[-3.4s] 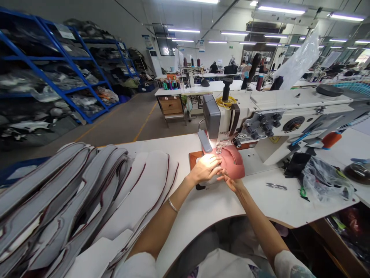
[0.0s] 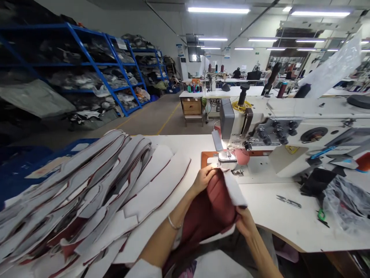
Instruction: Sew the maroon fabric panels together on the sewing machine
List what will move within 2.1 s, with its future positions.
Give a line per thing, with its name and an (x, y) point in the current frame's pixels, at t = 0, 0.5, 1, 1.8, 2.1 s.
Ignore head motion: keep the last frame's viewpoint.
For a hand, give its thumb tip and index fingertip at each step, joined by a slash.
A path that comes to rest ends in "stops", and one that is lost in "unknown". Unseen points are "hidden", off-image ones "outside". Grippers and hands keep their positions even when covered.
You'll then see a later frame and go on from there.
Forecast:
maroon fabric panel with grey backing: (209, 212) (221, 213) (220, 198) stops
left hand: (217, 171)/(219, 175) (222, 169)/(222, 172) (227, 160)/(229, 164) (228, 156)/(223, 155) (229, 157)/(223, 154)
right hand: (231, 206)/(229, 200) (235, 193)/(235, 188) (240, 161)/(239, 160) (233, 154)/(238, 153) (233, 154)/(238, 154)

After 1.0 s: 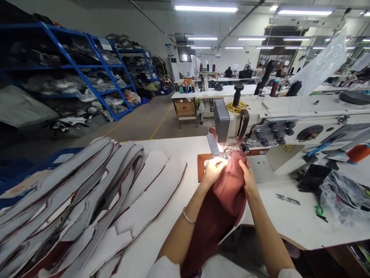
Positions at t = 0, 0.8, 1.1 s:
left hand: (225, 163)/(227, 167) (226, 159)/(220, 158) (226, 159)/(220, 157)
right hand: (238, 163)/(237, 162) (231, 156)/(236, 155) (231, 156)/(235, 155)

